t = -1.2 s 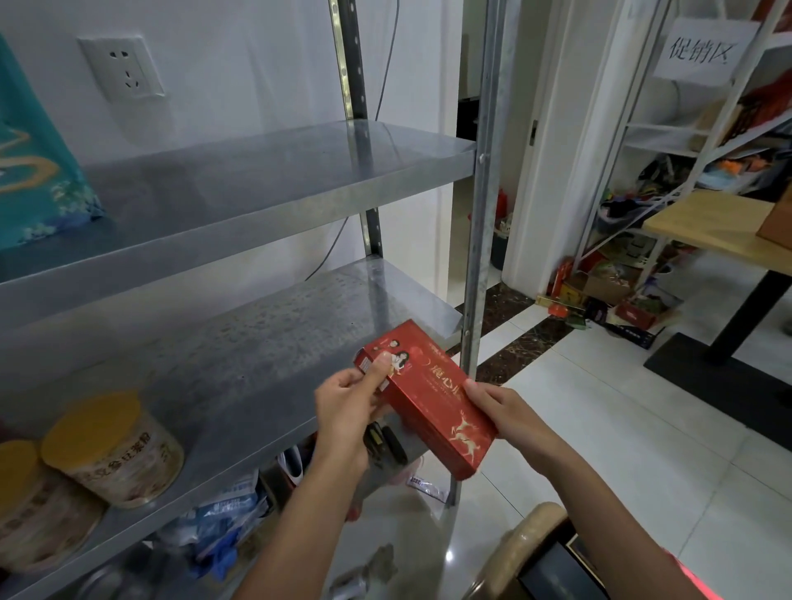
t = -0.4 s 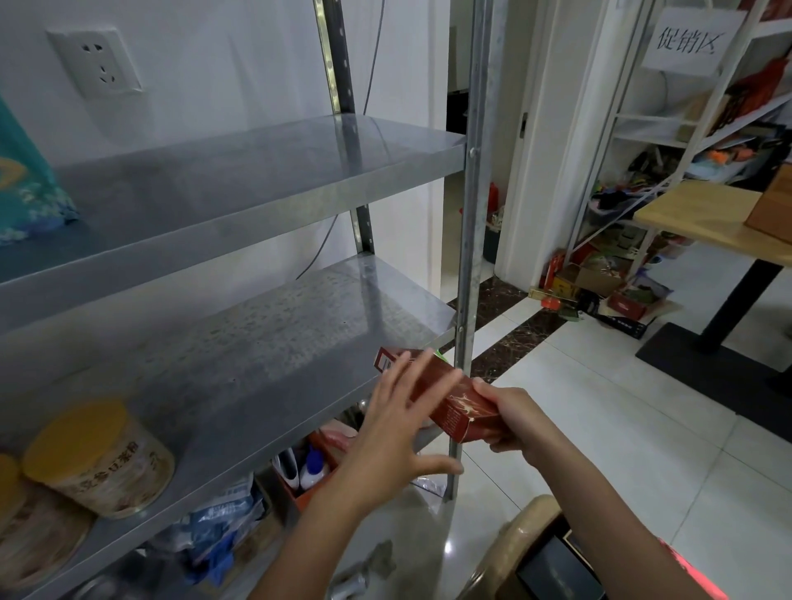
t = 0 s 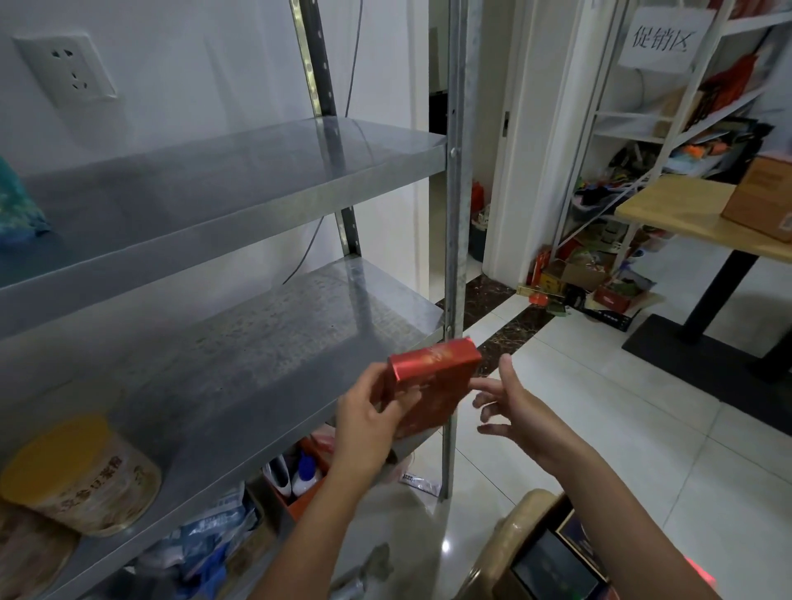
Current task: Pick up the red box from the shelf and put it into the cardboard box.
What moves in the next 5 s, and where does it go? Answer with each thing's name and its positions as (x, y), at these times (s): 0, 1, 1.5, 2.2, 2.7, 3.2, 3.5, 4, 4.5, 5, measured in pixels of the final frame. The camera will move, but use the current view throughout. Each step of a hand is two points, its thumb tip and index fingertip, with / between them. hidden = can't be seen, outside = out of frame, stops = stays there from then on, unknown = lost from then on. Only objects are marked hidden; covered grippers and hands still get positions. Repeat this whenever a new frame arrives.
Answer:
red box with gold deer design: (434, 381) (581, 473) (619, 554) (624, 575) (624, 575) (624, 575) (625, 573) (626, 572) (617, 575) outside
open cardboard box filled with packages: (575, 559) (575, 559) (575, 559) (575, 559) (575, 559) outside outside outside outside outside
left hand: (417, 391)/(411, 372) (533, 445)/(526, 427) (572, 510)/(573, 499) (524, 583)/(544, 502) (510, 595)/(530, 510) outside/(548, 529) outside/(548, 519) (519, 598)/(548, 519) outside/(542, 526) outside
right hand: (497, 355)/(455, 383) (637, 492)/(648, 478) (676, 580)/(695, 582) outside outside outside outside outside outside outside

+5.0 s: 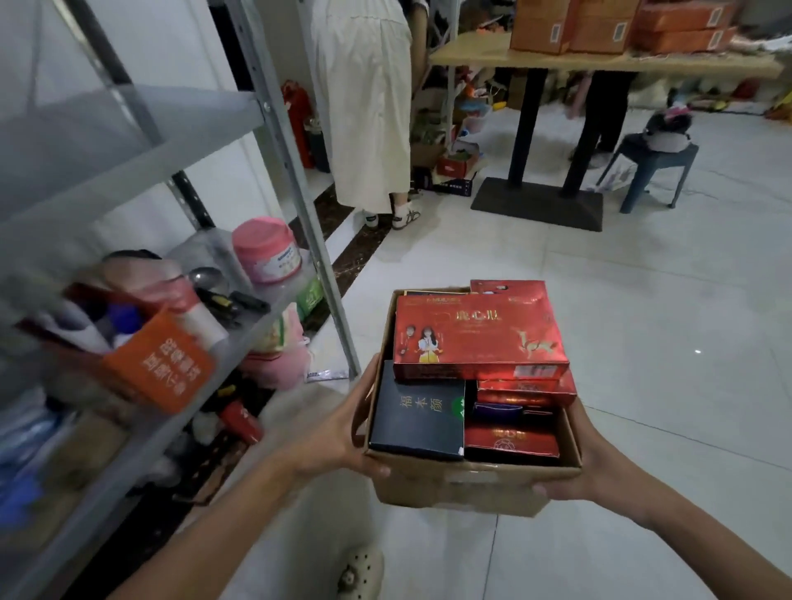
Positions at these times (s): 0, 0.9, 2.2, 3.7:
red box with gold deer design: (478, 333) outside outside outside
open cardboard box filled with packages: (474, 408) outside outside outside
left hand: (390, 479)/(389, 356) outside outside outside
right hand: (533, 499)/(539, 377) outside outside outside

